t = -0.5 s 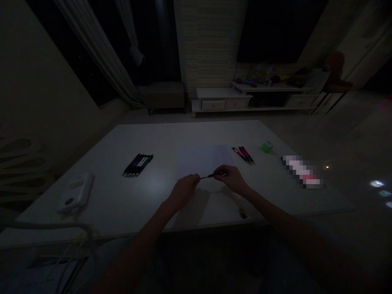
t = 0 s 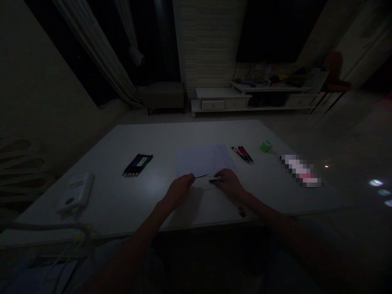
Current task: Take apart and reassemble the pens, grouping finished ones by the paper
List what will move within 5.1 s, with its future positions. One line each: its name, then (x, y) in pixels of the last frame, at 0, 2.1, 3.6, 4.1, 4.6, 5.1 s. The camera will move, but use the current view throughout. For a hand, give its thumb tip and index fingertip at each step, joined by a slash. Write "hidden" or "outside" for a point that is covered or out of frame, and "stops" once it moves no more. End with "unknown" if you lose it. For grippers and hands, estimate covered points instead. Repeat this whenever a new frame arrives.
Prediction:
white pen with black clicker: hidden (208, 190) (193, 183) (199, 186) hidden hidden
thin pen refill: (202, 176) (217, 184) (213, 184) (210, 186) (206, 183) (206, 182)
left hand: (194, 180)/(194, 184) (208, 191)/(207, 185) (196, 182)/(195, 181) (202, 188)/(203, 187) (198, 185)/(201, 185) (201, 185)/(202, 184)
right hand: (214, 182)/(215, 178) (233, 173)/(233, 174) (223, 185)/(221, 184) (218, 186)/(217, 186) (213, 184)/(212, 184) (211, 177)/(210, 180)

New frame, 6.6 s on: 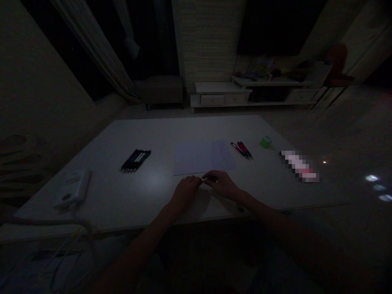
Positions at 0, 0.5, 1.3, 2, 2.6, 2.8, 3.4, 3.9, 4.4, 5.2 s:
left hand: (200, 185)/(201, 185) (194, 179)/(195, 180) (193, 179)/(194, 180) (200, 185)/(201, 180) stops
right hand: (204, 182)/(203, 180) (214, 176)/(214, 174) (214, 175)/(213, 174) (206, 181)/(205, 181) (205, 176)/(207, 185) (204, 178)/(205, 183) (208, 174)/(214, 188) (206, 176)/(210, 185) stops

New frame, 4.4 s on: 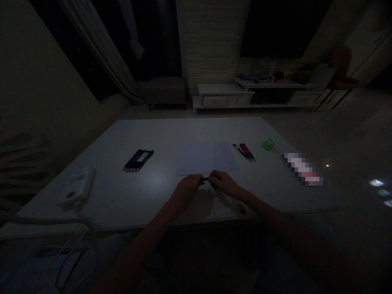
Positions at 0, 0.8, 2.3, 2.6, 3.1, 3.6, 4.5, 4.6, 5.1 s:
white pen with black clicker: (204, 179) (205, 179) (222, 166) (235, 160) (241, 159) (240, 156) (229, 161) stops
black pen grip section: (207, 179) (207, 179) (218, 164) (228, 172) (231, 168) (234, 168) (221, 165) stops
left hand: (203, 185)/(204, 181) (203, 185)/(204, 180) (200, 175)/(202, 173) (202, 184)/(203, 175) (202, 187)/(206, 181) stops
right hand: (208, 177)/(211, 185) (209, 176)/(213, 184) (216, 166)/(219, 172) (244, 144)/(242, 161) (252, 144)/(249, 158) (243, 145)/(242, 156) (219, 164)/(217, 167) stops

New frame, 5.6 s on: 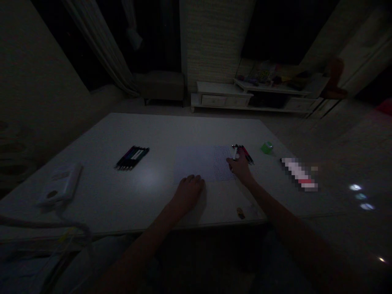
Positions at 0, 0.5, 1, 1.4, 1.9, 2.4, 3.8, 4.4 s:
white pen with black clicker: (235, 154) (253, 146) (252, 152) (248, 151) (242, 150) (241, 150) (244, 151) (244, 151)
white pen barrel with black clicker: hidden hidden hidden hidden hidden hidden (203, 152) (204, 173)
black pen grip section: hidden hidden hidden hidden hidden hidden (202, 166) (211, 173)
left hand: (200, 188)/(204, 182) (198, 185)/(202, 179) (197, 183)/(202, 177) (197, 183)/(201, 177) (197, 184)/(202, 178) (196, 182)/(200, 174) (204, 169)/(205, 172) (202, 174)/(207, 168)
right hand: (229, 159)/(233, 149) (247, 154)/(250, 141) (252, 154)/(253, 150) (252, 155)/(250, 154) (240, 157)/(242, 158) (238, 155)/(241, 156) (208, 169)/(203, 170) (210, 174)/(208, 175)

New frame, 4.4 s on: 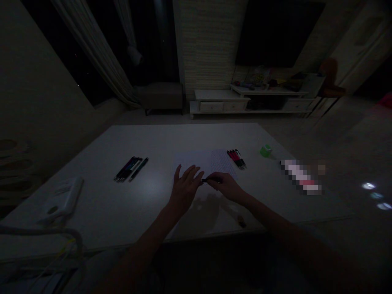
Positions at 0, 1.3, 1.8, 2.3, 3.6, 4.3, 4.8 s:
white pen barrel with black clicker: (202, 181) (202, 185) (201, 184) (200, 185) (194, 180) (187, 188) (190, 193)
black pen grip section: (209, 180) (207, 183) (206, 184) (206, 183) (211, 177) (212, 187) (212, 189)
thin pen refill: hidden hidden hidden hidden (201, 180) (197, 185) (200, 191)
left hand: (200, 182)/(205, 176) (200, 187)/(205, 183) (201, 188)/(204, 185) (202, 188)/(202, 186) (195, 183)/(196, 183) (188, 190)/(190, 190) (191, 195)/(193, 196)
right hand: (208, 182)/(206, 182) (208, 180)/(209, 184) (208, 182)/(209, 184) (208, 181)/(209, 185) (214, 178)/(215, 177) (216, 186)/(215, 183) (217, 192)/(217, 191)

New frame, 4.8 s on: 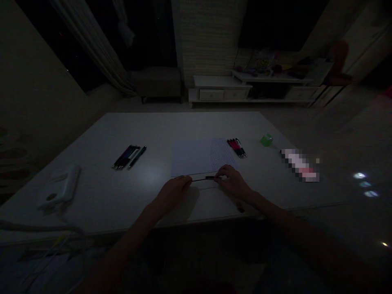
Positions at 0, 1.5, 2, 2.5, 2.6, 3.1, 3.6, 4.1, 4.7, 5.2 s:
white pen barrel with black clicker: (189, 181) (199, 188) (191, 192) (195, 190) (196, 190) (193, 184) (194, 180) (193, 180) (202, 185) (193, 181)
thin pen refill: (198, 180) (213, 185) (213, 185) (211, 185) (211, 185) (211, 182) (211, 178) (210, 180) (209, 181) (201, 178)
left hand: (190, 183)/(192, 184) (198, 190)/(203, 183) (159, 178)/(160, 179) (200, 193)/(196, 188) (200, 193)/(197, 190) (196, 184)/(193, 184) (197, 183)/(195, 182) (196, 181)/(194, 182) (205, 188)/(208, 182) (198, 181)/(195, 182)
right hand: (215, 180)/(216, 179) (230, 178)/(229, 177) (256, 171)/(254, 170) (222, 188)/(222, 183) (220, 188)/(221, 185) (222, 182)/(221, 182) (222, 179)/(222, 180) (222, 179)/(221, 180) (217, 182)/(215, 184) (217, 184)/(217, 182)

